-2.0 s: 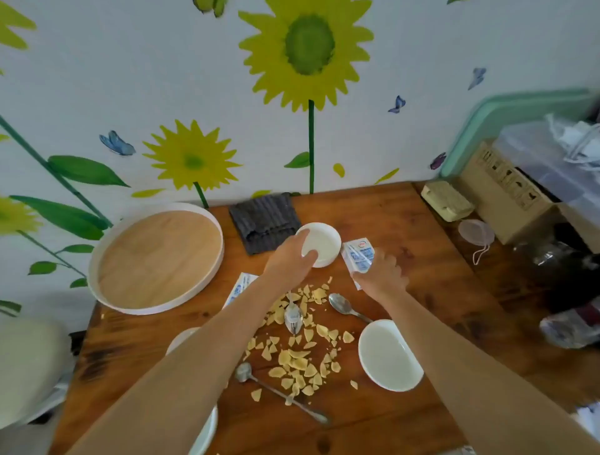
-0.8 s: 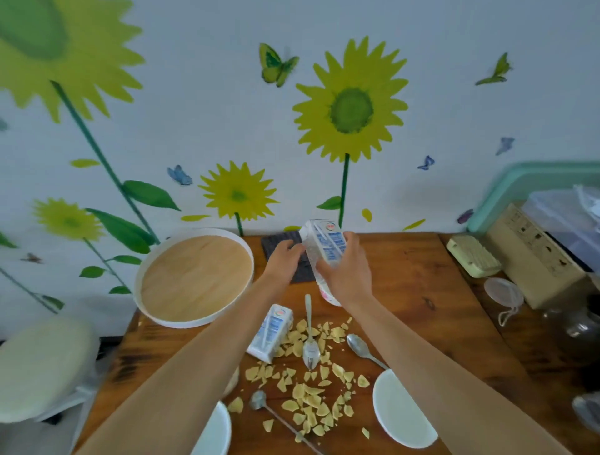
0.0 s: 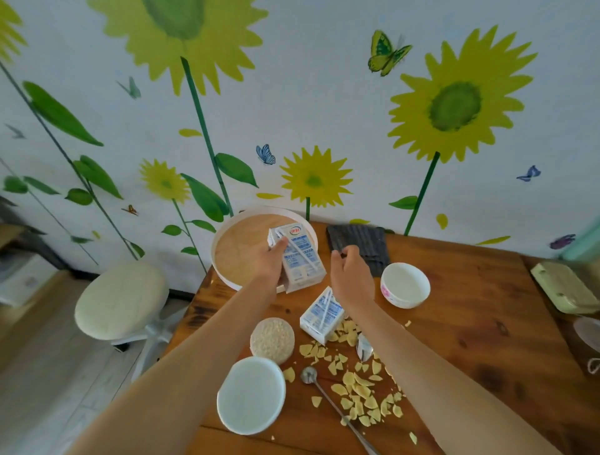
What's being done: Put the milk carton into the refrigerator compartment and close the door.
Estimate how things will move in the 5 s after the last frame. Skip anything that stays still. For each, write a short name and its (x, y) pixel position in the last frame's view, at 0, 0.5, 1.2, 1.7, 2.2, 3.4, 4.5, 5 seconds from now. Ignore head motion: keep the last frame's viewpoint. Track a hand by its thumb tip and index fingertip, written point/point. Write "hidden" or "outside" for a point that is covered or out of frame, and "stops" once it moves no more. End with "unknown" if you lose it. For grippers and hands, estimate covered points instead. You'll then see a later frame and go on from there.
white and blue milk carton: (297, 255) (286, 273) (285, 249) (328, 195) (338, 200) hidden hidden hidden
white and blue milk carton: (322, 315) (316, 313) (329, 269) (369, 205) (381, 201) hidden hidden hidden
left hand: (287, 240)/(291, 246) (275, 255)/(282, 261) (277, 230)/(285, 239) (305, 170)/(334, 182) (328, 174)/(350, 196) unknown
right hand: (336, 247)/(343, 246) (311, 298)/(341, 283) (328, 253)/(341, 248) (373, 189)/(355, 176) (370, 183)/(349, 177) unknown

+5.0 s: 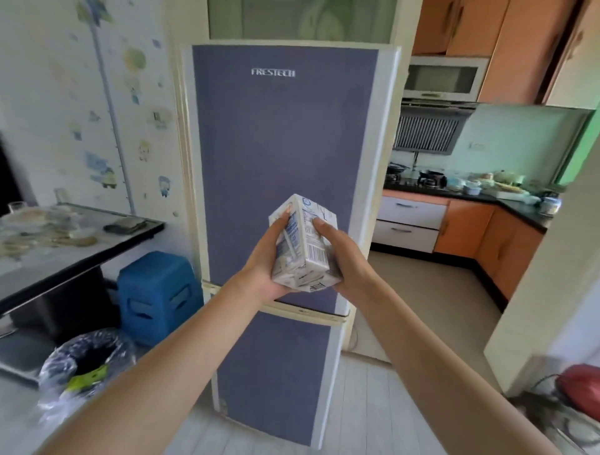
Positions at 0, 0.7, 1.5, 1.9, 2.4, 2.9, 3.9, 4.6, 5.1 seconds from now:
white and blue milk carton: (300, 244) (208, 159) (153, 123) (140, 128) (136, 126) (162, 134) (227, 145) (263, 117) (264, 122)
white and blue milk carton: (327, 244) (226, 158) (170, 123) (155, 129) (151, 127) (177, 137) (242, 150) (265, 132) (276, 123)
purple upper refrigerator door: (286, 169) (286, 169) (286, 169) (303, 182) (319, 187) (379, 226) (492, 248) stops
left hand: (292, 213)/(321, 226) (200, 135)/(229, 145) (147, 106)/(170, 109) (133, 113)/(158, 115) (130, 111)/(154, 111) (160, 118)/(190, 121) (242, 133)/(245, 139) (265, 102)/(260, 99) (277, 130)/(261, 105)
right hand: (309, 223)/(295, 227) (208, 140)/(208, 146) (190, 141)/(183, 138) (187, 156)/(191, 145) (173, 152)/(180, 152) (133, 155)/(153, 134) (222, 157)/(229, 153) (263, 114)/(262, 112) (287, 121)/(277, 124)

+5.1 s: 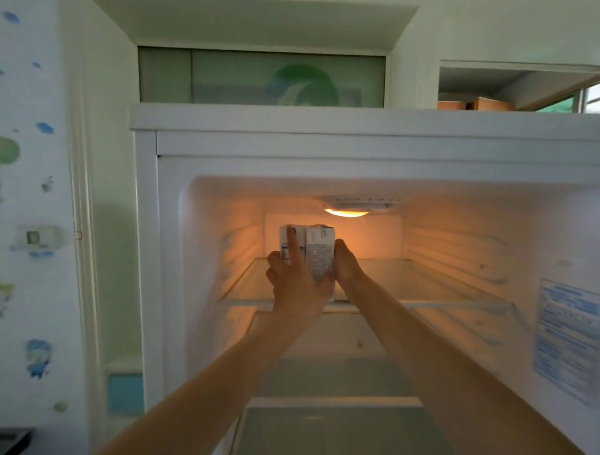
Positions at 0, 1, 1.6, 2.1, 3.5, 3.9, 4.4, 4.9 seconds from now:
purple upper refrigerator door: outside outside outside outside outside outside outside (403, 399)
left hand: (329, 270)/(286, 224) (449, 443)/(380, 302) unknown
right hand: (330, 245)/(318, 256) outside/(580, 344) unknown

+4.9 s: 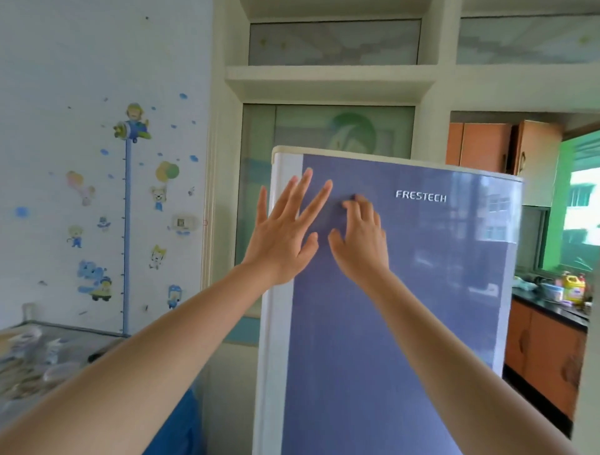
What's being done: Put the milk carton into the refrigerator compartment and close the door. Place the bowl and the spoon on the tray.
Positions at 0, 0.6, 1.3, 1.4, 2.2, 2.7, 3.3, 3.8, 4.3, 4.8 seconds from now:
purple upper refrigerator door: (389, 314) (397, 288) hidden hidden hidden hidden hidden hidden hidden hidden
left hand: (314, 230)/(328, 180) (317, 248)/(315, 218) (41, 270)/(21, 220) outside unknown
right hand: (336, 228)/(344, 201) (324, 251)/(328, 217) (45, 264)/(36, 219) outside unknown

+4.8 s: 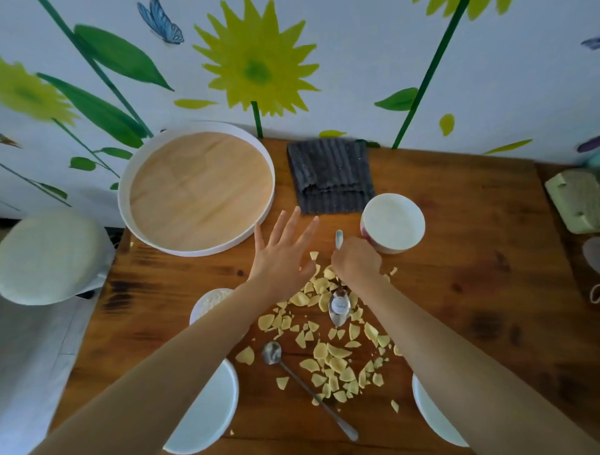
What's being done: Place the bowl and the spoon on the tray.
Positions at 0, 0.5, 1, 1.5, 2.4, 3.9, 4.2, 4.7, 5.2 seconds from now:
small white bowl with pink flowers: (393, 223) (393, 223) (395, 223) (390, 226) (177, 150) stops
metal spork: (339, 291) (351, 294) (421, 203) (188, 135) stops
white bowl-shaped cup with handle: (435, 413) (435, 413) (435, 413) (435, 413) (435, 413) (435, 413) (435, 413) (453, 393) (454, 394)
metal tablespoon: (413, 315) (413, 315) (413, 315) (413, 315) hidden (410, 314) (422, 299) (497, 386) (458, 391)
left hand: (318, 255)/(317, 210) (332, 236)/(331, 197) (373, 208)/(371, 188) (365, 221)/(366, 209) (153, 153)/(147, 154) (342, 269)/(358, 271) (370, 285)/(386, 288) (432, 374)/(427, 354) (425, 370)/(429, 352)
right hand: (340, 246)/(346, 250) (343, 242)/(349, 245) (451, 183)/(444, 188) (413, 223)/(415, 223) (195, 159)/(197, 150) (419, 319)/(423, 311) (432, 300)/(430, 297) (504, 398)/(503, 387) (474, 376)/(469, 370)

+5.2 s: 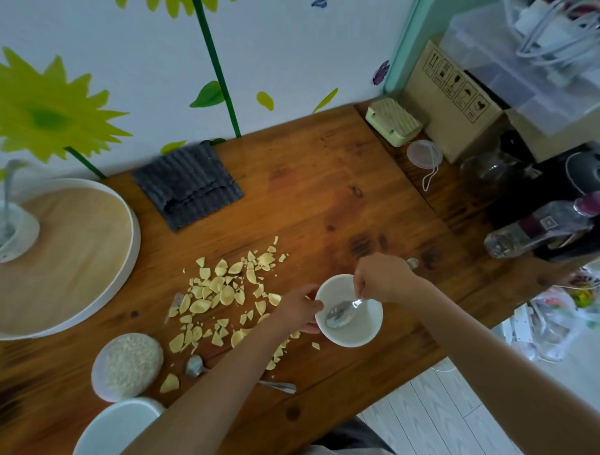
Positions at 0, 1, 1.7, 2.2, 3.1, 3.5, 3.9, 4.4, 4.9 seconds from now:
white bowl-shaped cup with handle: (349, 311) (252, 257) (86, 225) (70, 206) (60, 209) stops
metal tablespoon: (354, 306) (53, 198) stops
long thin spoon with round head: (262, 383) (262, 383) (262, 383) (262, 383) (262, 383) (238, 350) (182, 357) (181, 389) (174, 388)
left hand: (322, 305)/(325, 289) (223, 269)/(221, 256) (66, 245)/(60, 236) (56, 229)/(56, 217) (135, 299)/(137, 294) (150, 321)/(159, 314) (69, 364)/(80, 358) (74, 428)/(77, 420) (76, 431)/(86, 419)
right hand: (356, 289)/(355, 286) (267, 259)/(294, 277) (113, 217)/(114, 221) (95, 198)/(95, 191) (187, 348)/(188, 349) (208, 369)/(214, 362) (124, 389)/(131, 391) (112, 420)/(119, 424) (120, 448)/(110, 448)

